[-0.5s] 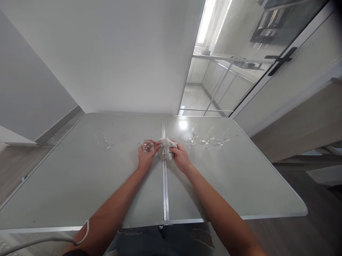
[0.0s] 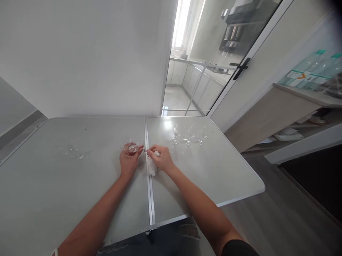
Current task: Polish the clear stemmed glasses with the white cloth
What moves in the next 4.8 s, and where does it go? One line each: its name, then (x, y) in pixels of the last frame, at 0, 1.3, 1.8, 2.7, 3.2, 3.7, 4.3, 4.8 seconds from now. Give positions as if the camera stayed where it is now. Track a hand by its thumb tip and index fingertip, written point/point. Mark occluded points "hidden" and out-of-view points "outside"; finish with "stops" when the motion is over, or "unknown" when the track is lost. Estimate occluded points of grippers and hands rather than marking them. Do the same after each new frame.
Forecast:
white cloth: (153, 164) (195, 158) (197, 159) (155, 177) (150, 167) (150, 155) (146, 154) (154, 148)
clear stemmed glass: (134, 149) (180, 146) (182, 146) (185, 149) stops
clear stemmed glass: (76, 151) (76, 151) (76, 151) (76, 151) (84, 146) (138, 153) (136, 152) (147, 149)
left hand: (143, 148)/(137, 144) (149, 151)/(149, 149) (148, 151)/(148, 150) (56, 150)/(33, 158) (95, 145)/(79, 141) (144, 158)/(141, 148) (142, 151)/(138, 149) (148, 161)/(146, 149)
right hand: (150, 151)/(149, 153) (183, 152)/(184, 152) (186, 153)/(186, 151) (151, 171)/(151, 171) (153, 157)/(152, 158) (155, 151)/(154, 148) (150, 154)/(148, 151) (157, 148)/(161, 145)

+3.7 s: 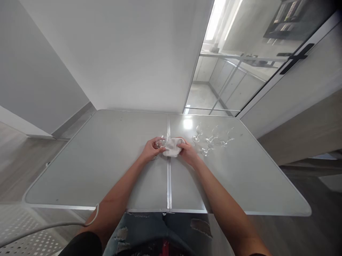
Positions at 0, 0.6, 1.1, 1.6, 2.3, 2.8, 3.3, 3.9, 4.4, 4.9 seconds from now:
clear stemmed glass: (161, 144) (160, 143) (169, 143) (169, 145) (166, 143) (167, 147) (168, 147) (168, 147) (171, 148) (172, 145)
right hand: (177, 145)/(176, 142) (172, 147)/(170, 144) (179, 142)/(182, 140) (175, 148)/(180, 144) (176, 151)/(179, 144) (177, 152)/(178, 148) (178, 153)/(179, 147) (180, 154)/(180, 148) (183, 154)/(183, 146) (183, 152)/(185, 145)

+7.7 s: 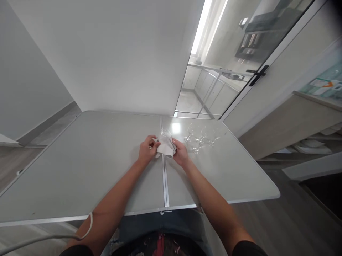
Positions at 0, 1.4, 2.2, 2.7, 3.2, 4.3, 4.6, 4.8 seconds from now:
white cloth: (166, 148) (160, 144) (160, 150) (162, 157) hidden (163, 147) (166, 145) (168, 142)
clear stemmed glass: (163, 139) (161, 138) (157, 141) (158, 143) (158, 143) (156, 141) (155, 140) (152, 138)
left hand: (160, 142)/(158, 139) (161, 142)/(158, 132) (161, 145)/(157, 132) (158, 148)/(159, 135) (160, 148)/(158, 136) (160, 146)/(155, 134) (158, 145)/(154, 133) (157, 143)/(148, 132)
right hand: (172, 139)/(167, 141) (161, 145)/(158, 145) (161, 147)/(160, 147) (163, 150)/(162, 153) unknown

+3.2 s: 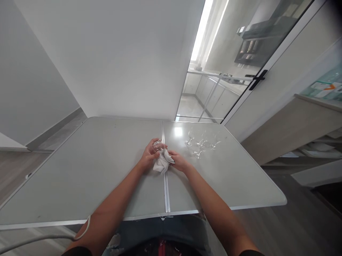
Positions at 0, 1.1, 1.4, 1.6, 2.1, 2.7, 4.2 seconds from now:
white cloth: hidden (164, 151) (167, 149) (169, 147) (170, 149) (169, 149) (174, 159)
clear stemmed glass: (159, 148) (157, 146) (156, 145) (153, 143) (159, 147) (157, 148) (175, 146)
left hand: (161, 152)/(159, 141) (161, 151)/(156, 139) (159, 150)/(155, 138) (157, 148)/(149, 137) (164, 153)/(155, 142) (164, 153)/(156, 142) (153, 145)/(160, 142)

